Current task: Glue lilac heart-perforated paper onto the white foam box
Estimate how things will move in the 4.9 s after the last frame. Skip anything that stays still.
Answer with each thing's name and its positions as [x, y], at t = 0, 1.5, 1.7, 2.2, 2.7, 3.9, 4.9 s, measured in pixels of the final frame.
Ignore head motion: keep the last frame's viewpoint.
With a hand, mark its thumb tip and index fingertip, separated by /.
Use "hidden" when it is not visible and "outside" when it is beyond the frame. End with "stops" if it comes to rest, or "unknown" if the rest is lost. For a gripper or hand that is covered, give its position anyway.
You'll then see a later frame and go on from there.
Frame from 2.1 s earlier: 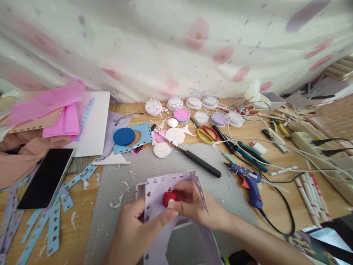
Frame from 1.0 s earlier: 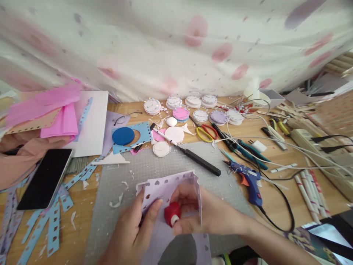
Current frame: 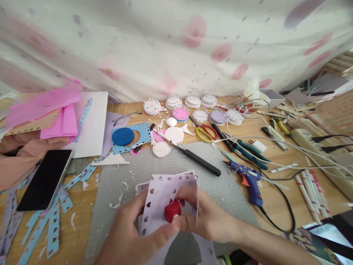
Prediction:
lilac heart-perforated paper: [168, 227] [160, 224] [161, 223] [161, 220] [162, 220] [165, 219] [167, 217]
red craft punch: [173, 211] [169, 213] [169, 212] [174, 203] [173, 203] [172, 210] [170, 207]
left hand: [173, 220]/[168, 203] [157, 194]/[157, 201] [159, 192]/[160, 199] [156, 191]/[158, 198] [155, 189]/[157, 193] [171, 210]/[169, 212] [176, 213]/[175, 211]
right hand: [169, 230]/[175, 217] [167, 232]/[169, 220] [169, 229]/[171, 218] [172, 214]/[170, 211] [175, 205]/[168, 206] [165, 234]/[175, 221] [174, 219]/[173, 216]

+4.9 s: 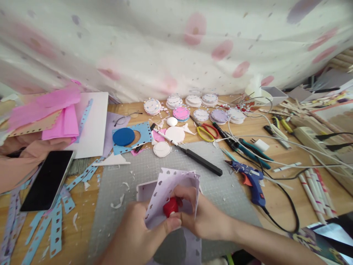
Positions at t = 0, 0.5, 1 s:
lilac heart-perforated paper: [168, 218] [167, 217] [144, 225]
red craft punch: [172, 208] [172, 204] [181, 202]
left hand: [177, 214]/[176, 211] [170, 206]/[166, 210] [127, 201]/[124, 230]
right hand: [175, 220]/[174, 217] [172, 218]/[172, 214] [181, 214]/[176, 203]

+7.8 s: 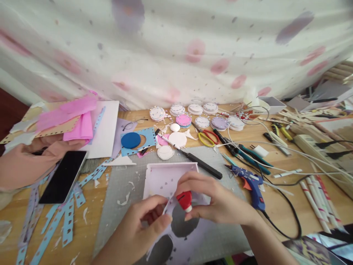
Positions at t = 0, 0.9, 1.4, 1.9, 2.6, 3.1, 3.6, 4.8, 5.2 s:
lilac heart-perforated paper: [174, 236] [172, 201] [173, 224] [174, 211] [179, 202] [190, 204] [209, 202] [201, 188] [193, 184]
red craft punch: [185, 200] [202, 189] [188, 189] [170, 203] [169, 202] [176, 209] [186, 209] [181, 200] [180, 191]
right hand: [184, 222]/[175, 201] [197, 202]/[194, 182] [188, 197]/[179, 186] [167, 217]/[170, 203] [171, 206]/[171, 199] [173, 220]/[177, 206] [186, 223]/[182, 210] [176, 205]/[175, 203] [180, 199]/[174, 186]

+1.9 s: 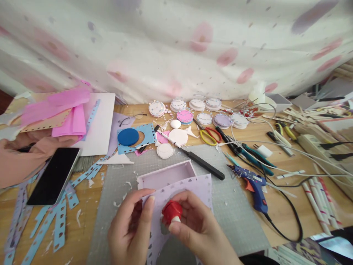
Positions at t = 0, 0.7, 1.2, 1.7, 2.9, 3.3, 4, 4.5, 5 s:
lilac heart-perforated paper: [176, 221] [182, 211] [194, 211] [216, 212] [207, 194] [197, 189] [193, 188] [190, 195] [186, 199]
red craft punch: [173, 212] [171, 211] [178, 216] [190, 220] [185, 207] [183, 196] [179, 190] [183, 185] [178, 195]
left hand: [150, 200]/[151, 196] [156, 206]/[158, 199] [165, 209]/[168, 214] [176, 224]/[181, 231] [186, 223]/[185, 195] [165, 201]/[168, 192] [163, 199]/[165, 193] [165, 197]/[164, 196] [164, 203]/[159, 195]
right hand: [169, 231]/[172, 210] [174, 217]/[172, 206] [175, 231]/[178, 212] [191, 237]/[186, 220] [179, 215]/[177, 211] [182, 206]/[176, 191] [178, 201]/[173, 188] [185, 194]/[180, 179] [180, 195]/[176, 188]

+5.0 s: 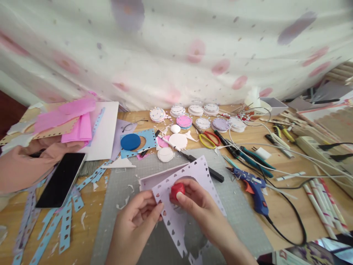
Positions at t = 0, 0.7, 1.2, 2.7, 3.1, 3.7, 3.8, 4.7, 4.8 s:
lilac heart-perforated paper: [185, 197] [188, 195] [198, 198] [194, 186] [189, 184] [189, 184] [190, 183] [195, 183] [195, 183]
red craft punch: [177, 194] [176, 196] [174, 209] [174, 204] [173, 209] [172, 201] [171, 197] [176, 201] [177, 201]
left hand: [164, 201]/[159, 195] [162, 200]/[159, 196] [164, 210]/[163, 207] [165, 210]/[163, 203] [181, 218]/[176, 212] [179, 206]/[172, 214] [177, 205]/[171, 209] [163, 201]/[164, 219] [164, 202]/[164, 219]
right hand: [178, 193]/[175, 188] [173, 204]/[175, 191] [171, 222]/[171, 203] [167, 214]/[177, 213] [173, 215]/[173, 214] [172, 209]/[169, 210] [171, 206]/[169, 204] [172, 211]/[179, 210] [172, 211]/[180, 211]

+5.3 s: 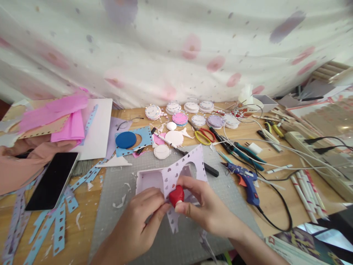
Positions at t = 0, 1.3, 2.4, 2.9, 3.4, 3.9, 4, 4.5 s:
lilac heart-perforated paper: [185, 180] [187, 184] [174, 184] [175, 190] [170, 202] [170, 197] [175, 197] [261, 188]
red craft punch: [176, 196] [170, 200] [178, 186] [219, 184] [195, 193] [200, 204] [201, 216] [261, 207]
white foam box with lilac lining: [164, 186] [164, 186] [164, 186] [164, 186] [164, 186] [164, 186] [164, 186] [148, 184]
left hand: [167, 205]/[168, 216] [176, 210]/[165, 214] [166, 201]/[163, 212] [160, 208]/[163, 209] [169, 223]/[169, 210] [168, 219]/[168, 211] [165, 219]/[167, 217] [134, 226]/[150, 212]
right hand: [172, 204]/[177, 201] [171, 206]/[169, 204] [179, 196]/[173, 169] [217, 188]/[213, 178] [189, 193]/[182, 195] [193, 206]/[180, 198] [195, 216]/[184, 213] [245, 200]/[240, 195]

